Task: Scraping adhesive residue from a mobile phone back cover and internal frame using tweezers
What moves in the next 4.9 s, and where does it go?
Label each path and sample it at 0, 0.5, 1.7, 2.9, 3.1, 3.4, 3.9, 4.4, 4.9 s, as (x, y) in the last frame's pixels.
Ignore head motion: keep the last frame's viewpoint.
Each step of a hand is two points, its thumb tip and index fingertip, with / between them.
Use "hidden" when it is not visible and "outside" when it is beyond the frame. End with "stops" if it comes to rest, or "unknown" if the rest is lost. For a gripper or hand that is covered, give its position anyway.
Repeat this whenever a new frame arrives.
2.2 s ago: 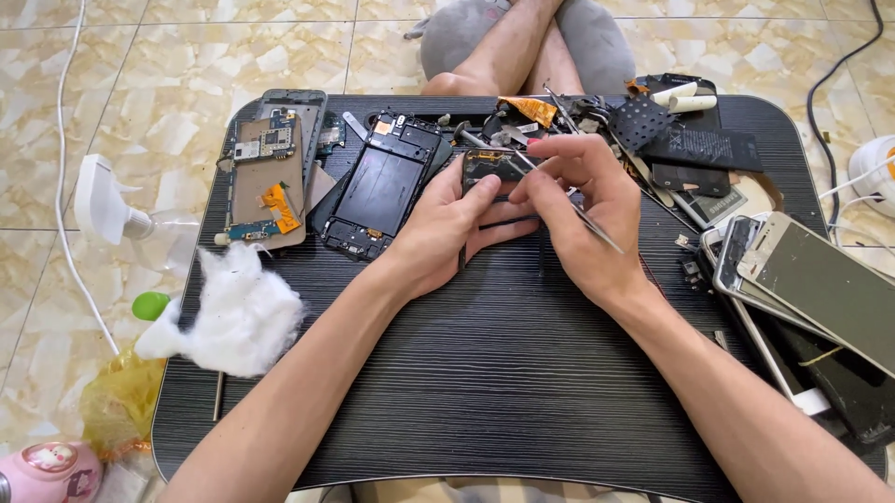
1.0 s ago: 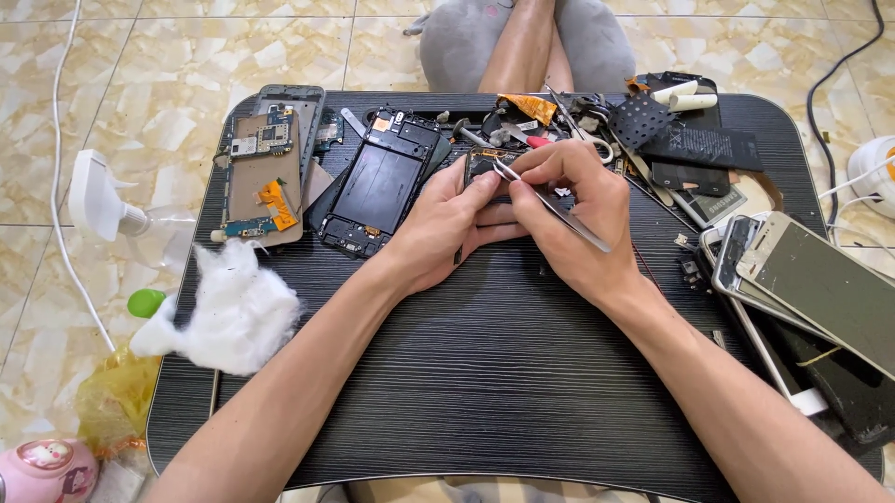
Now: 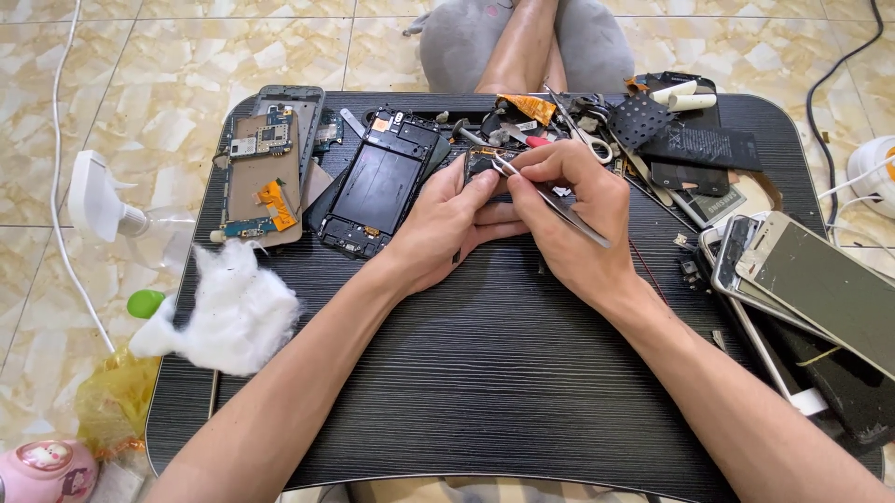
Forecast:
black U-shaped plastic phone frame: (491, 172) (446, 139) (457, 149) (453, 141) (450, 135) (440, 122) (453, 140) (428, 139) (424, 136)
metal tweezers: (552, 203) (593, 172) hidden (631, 139) stops
small white-handled scissors: (580, 134) (580, 134) (562, 129) (483, 176) (503, 167) (534, 157) (584, 134) (561, 152) (543, 160)
left hand: (489, 173)/(515, 160) (421, 133)/(435, 122) (438, 149)/(445, 128) (460, 159)/(451, 118) (436, 152)/(437, 100) (427, 149)/(408, 91) (456, 151)/(463, 158) (428, 140)/(435, 141) (426, 141)/(434, 132)
right hand: (514, 176)/(525, 177) (547, 154)/(574, 140) (574, 158)/(583, 153) (497, 215)/(494, 169) (513, 203)/(523, 139) (527, 189)/(550, 129) (569, 160)/(605, 104) (565, 163)/(569, 120) (557, 168)/(546, 132)

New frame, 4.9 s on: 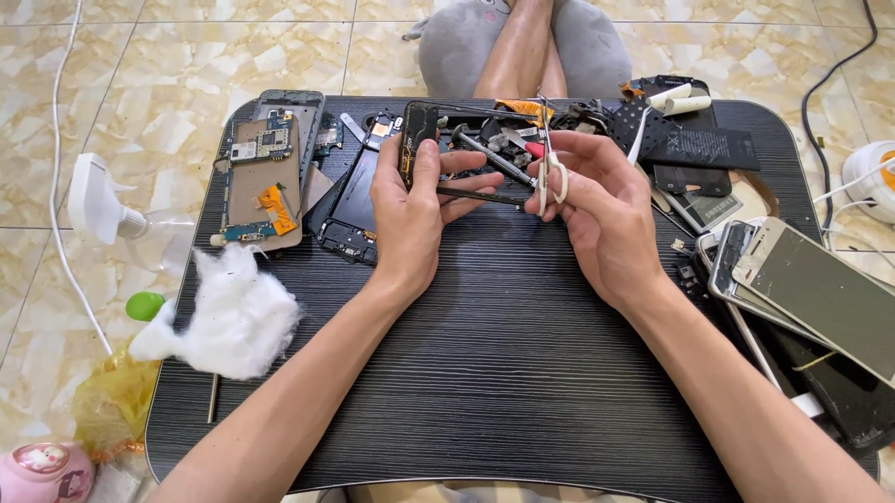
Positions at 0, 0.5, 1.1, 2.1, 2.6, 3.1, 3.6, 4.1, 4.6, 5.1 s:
black U-shaped plastic phone frame: (428, 140) (425, 138) (432, 142) (431, 137) (432, 168) (436, 145) (389, 136) (377, 136) (447, 174) (467, 180)
small white-handled scissors: (548, 165) (538, 165) (539, 163) (537, 168) (509, 183) (507, 187) (507, 180) (486, 193) (565, 134) (583, 150)
left hand: (430, 145)/(438, 136) (428, 142)/(437, 137) (438, 150)/(444, 140) (438, 146)/(442, 141) (450, 151)/(453, 151) (494, 169)/(499, 168) (425, 145)/(439, 143) (405, 144)/(415, 138) (447, 151)/(461, 150) (483, 167)/(495, 168)
right hand: (559, 173)/(549, 137) (547, 179)/(533, 146) (553, 168)/(532, 146) (539, 181)/(529, 148) (517, 218)/(508, 162) (509, 219)/(506, 162) (533, 212)/(511, 178) (514, 207)/(493, 213) (577, 160)/(561, 155) (495, 187)/(475, 166)

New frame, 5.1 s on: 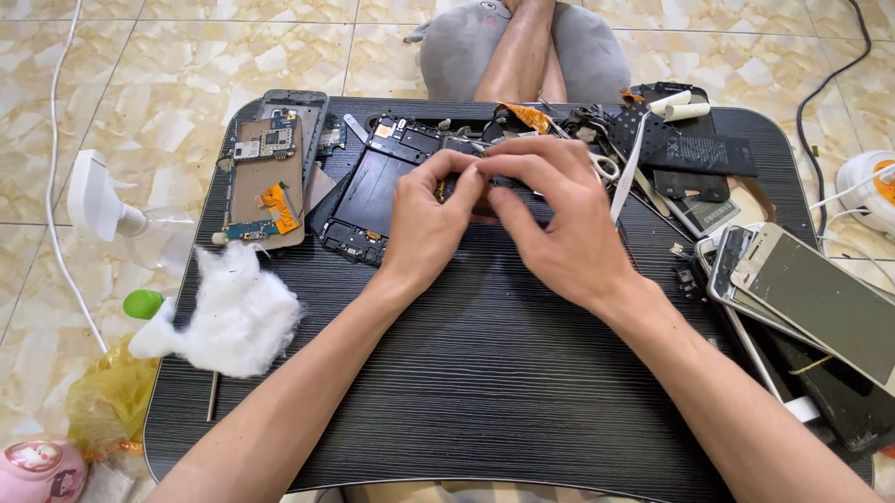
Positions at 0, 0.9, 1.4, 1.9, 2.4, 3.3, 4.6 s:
black U-shaped plastic phone frame: (468, 179) (467, 168) (486, 171) (491, 178) (487, 173) (513, 192) (501, 205)
metal tweezers: (628, 169) hidden hidden hidden hidden hidden (593, 171)
left hand: (484, 167)/(497, 168) (470, 188)/(467, 146) (478, 188)/(473, 143) (475, 198)/(487, 145) (473, 187)/(478, 142) (500, 207)/(511, 163) (513, 217)/(491, 177)
right hand: (496, 187)/(477, 165) (575, 162)/(572, 146) (567, 168)/(566, 156) (571, 163)/(581, 150) (578, 173)/(574, 162) (638, 158)/(628, 127) (559, 170)/(551, 169)

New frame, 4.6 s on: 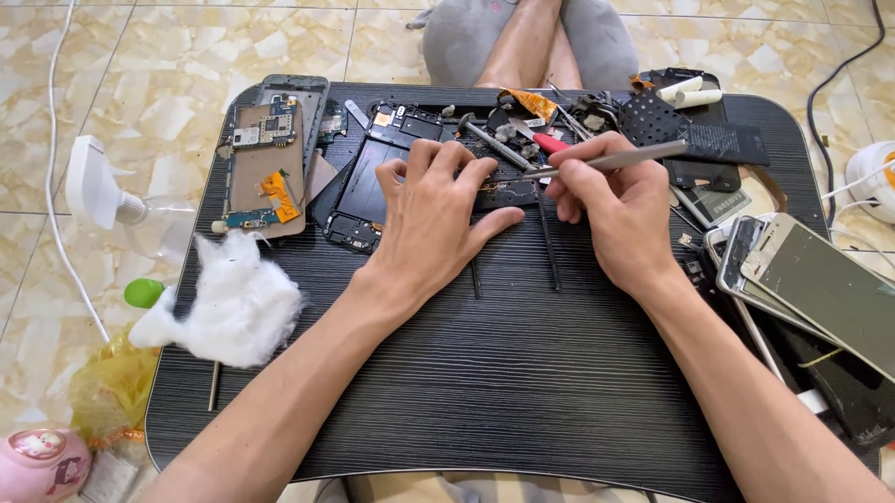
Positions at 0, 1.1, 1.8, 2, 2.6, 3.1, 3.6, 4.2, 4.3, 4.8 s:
metal tweezers: (601, 162) (588, 200) (582, 208) (581, 207) (588, 199) (584, 192) (586, 186) stops
right hand: (565, 162)/(557, 160) (538, 197)/(542, 183) (533, 201)/(543, 196) (533, 200)/(541, 196) (532, 194)/(546, 188) (534, 191)/(545, 181) (535, 180)/(547, 171) stops

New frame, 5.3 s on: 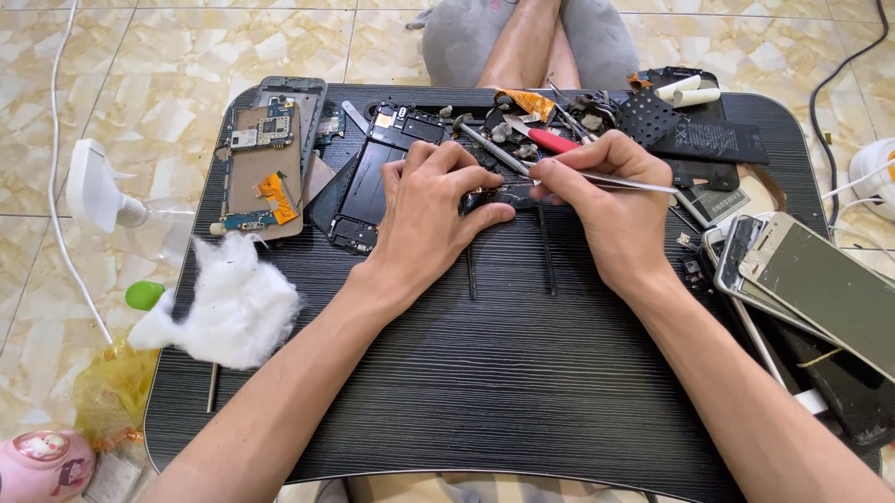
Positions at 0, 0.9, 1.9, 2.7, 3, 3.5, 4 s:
metal tweezers: (598, 177) (584, 190) (588, 188) (567, 193) stops
left hand: (514, 211)/(502, 183) (515, 208)/(502, 181) (510, 192)/(514, 182) (506, 187)/(503, 187) (504, 185)/(500, 185) (499, 184)/(498, 183) (498, 182)/(494, 181)
right hand: (540, 165)/(556, 167) (532, 187)/(540, 178) (529, 182)/(544, 178) (529, 200)/(521, 173) stops

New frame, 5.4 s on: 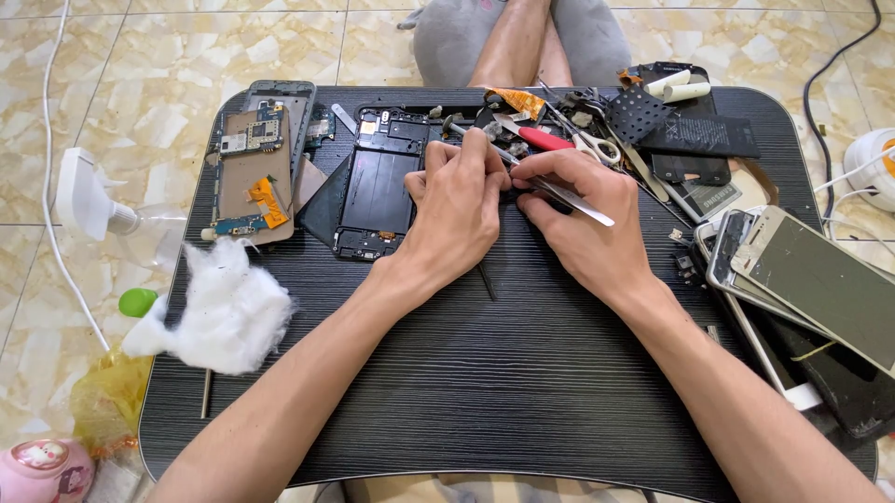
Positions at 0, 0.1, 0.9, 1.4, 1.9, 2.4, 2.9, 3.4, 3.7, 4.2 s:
left hand: (496, 177)/(498, 171) (499, 176)/(500, 170) (495, 176)/(496, 169) (489, 174)/(494, 168) (481, 170)/(496, 157) (475, 169)/(497, 169) (503, 194)/(500, 192) (504, 182)/(499, 179) (505, 169)/(499, 174) (500, 154)/(494, 161)

